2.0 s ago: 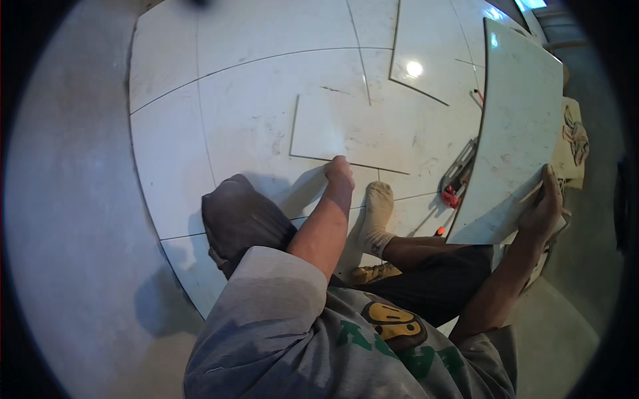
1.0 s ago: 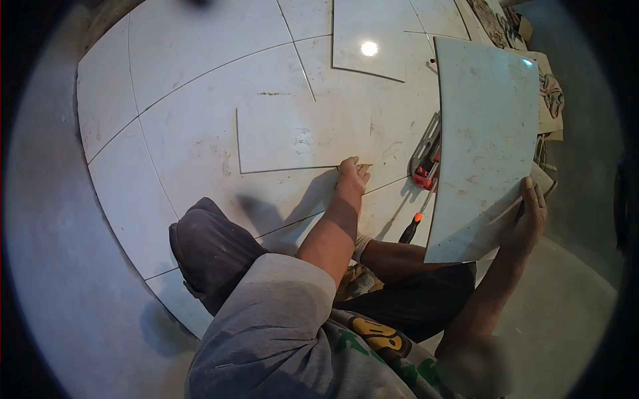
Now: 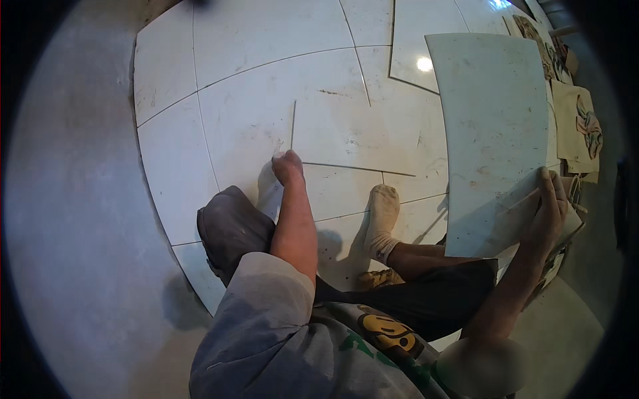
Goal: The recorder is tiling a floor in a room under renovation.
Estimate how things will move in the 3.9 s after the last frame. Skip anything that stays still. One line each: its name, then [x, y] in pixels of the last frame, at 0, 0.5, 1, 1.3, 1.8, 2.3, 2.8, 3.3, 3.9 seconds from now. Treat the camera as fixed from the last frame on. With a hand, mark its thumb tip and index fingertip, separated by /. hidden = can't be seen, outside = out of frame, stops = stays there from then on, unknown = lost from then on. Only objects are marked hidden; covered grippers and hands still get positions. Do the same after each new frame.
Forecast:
stained white rectangular tile: [494, 143] [493, 147] [490, 154] [494, 148] [504, 185] [511, 195] [399, 136] [338, 153] [336, 138]
left hand: [288, 151]/[288, 155] [295, 117]/[288, 118] [295, 107]/[287, 102] [331, 150]/[317, 131] [368, 171]/[376, 142] [394, 172]/[393, 145] [294, 115]/[294, 117] [281, 144]/[279, 144] [285, 135]/[280, 138]
right hand: [548, 171]/[536, 172] [548, 173]/[536, 178] [544, 180]/[534, 188] [548, 181]/[537, 192] [549, 216]/[538, 225] [552, 229]/[542, 238] [443, 128]/[447, 134] [352, 131]/[362, 134] [350, 114]/[357, 116]

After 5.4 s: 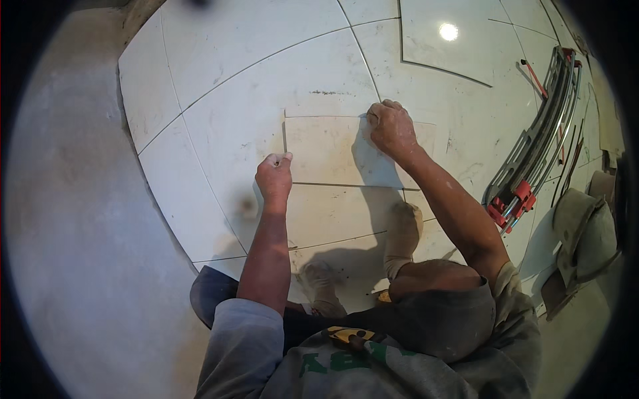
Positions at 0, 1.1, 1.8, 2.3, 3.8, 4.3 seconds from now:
left hand: [289, 156]/[285, 162] [286, 155]/[282, 160] [290, 177]/[287, 175] [284, 177]/[280, 172] [284, 173]/[283, 175] [291, 149]/[280, 151]
right hand: [372, 119]/[373, 118] [419, 162]/[429, 156] [416, 185]/[433, 161] [418, 191]/[429, 162] [416, 189]/[425, 163] [429, 175]/[451, 162]

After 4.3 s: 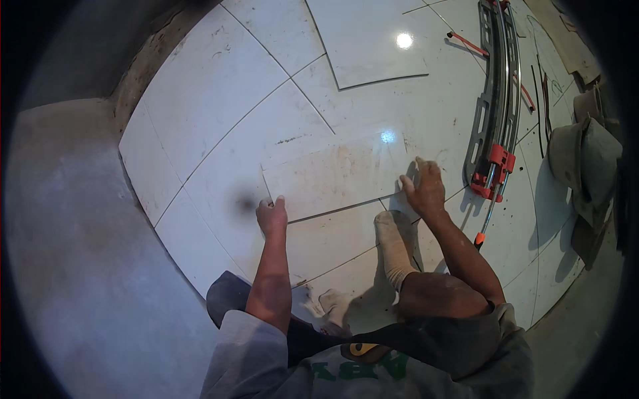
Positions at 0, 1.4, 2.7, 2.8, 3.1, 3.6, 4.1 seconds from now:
stained white rectangular tile: [337, 178] [332, 179] [360, 281] [360, 290] outside hidden hidden
white rectangular cut tile: hidden [331, 172] [362, 270] [365, 283] outside hidden hidden
left hand: [279, 197]/[272, 201] [260, 182]/[265, 188] [233, 242]/[238, 273] [228, 250]/[232, 282] [155, 351]/[179, 348] unknown
right hand: [402, 181]/[418, 160] [388, 166]/[413, 166] [468, 273]/[491, 255] [478, 297]/[499, 274] outside/[546, 353] unknown

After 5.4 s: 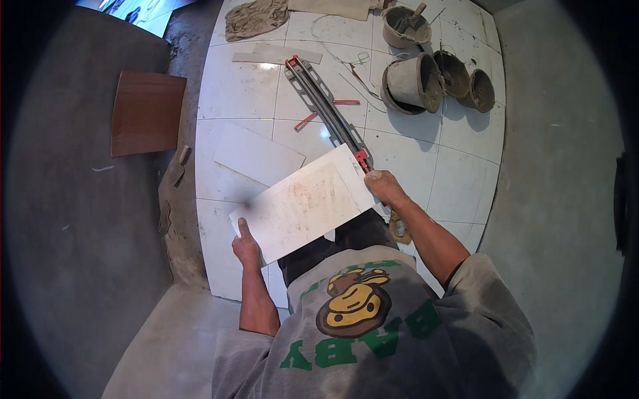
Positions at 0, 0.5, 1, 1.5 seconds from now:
stained white rectangular tile: [303, 206] [258, 221] [222, 228] [218, 218]
white rectangular cut tile: [301, 201] [256, 217] [221, 224] [217, 214]
left hand: [242, 219]/[251, 236] [206, 225]/[216, 240] [177, 235]/[188, 246] [172, 222]/[183, 233]
right hand: [366, 179]/[367, 184] [322, 205]/[326, 205] [268, 216]/[278, 213] [265, 211]/[277, 209]

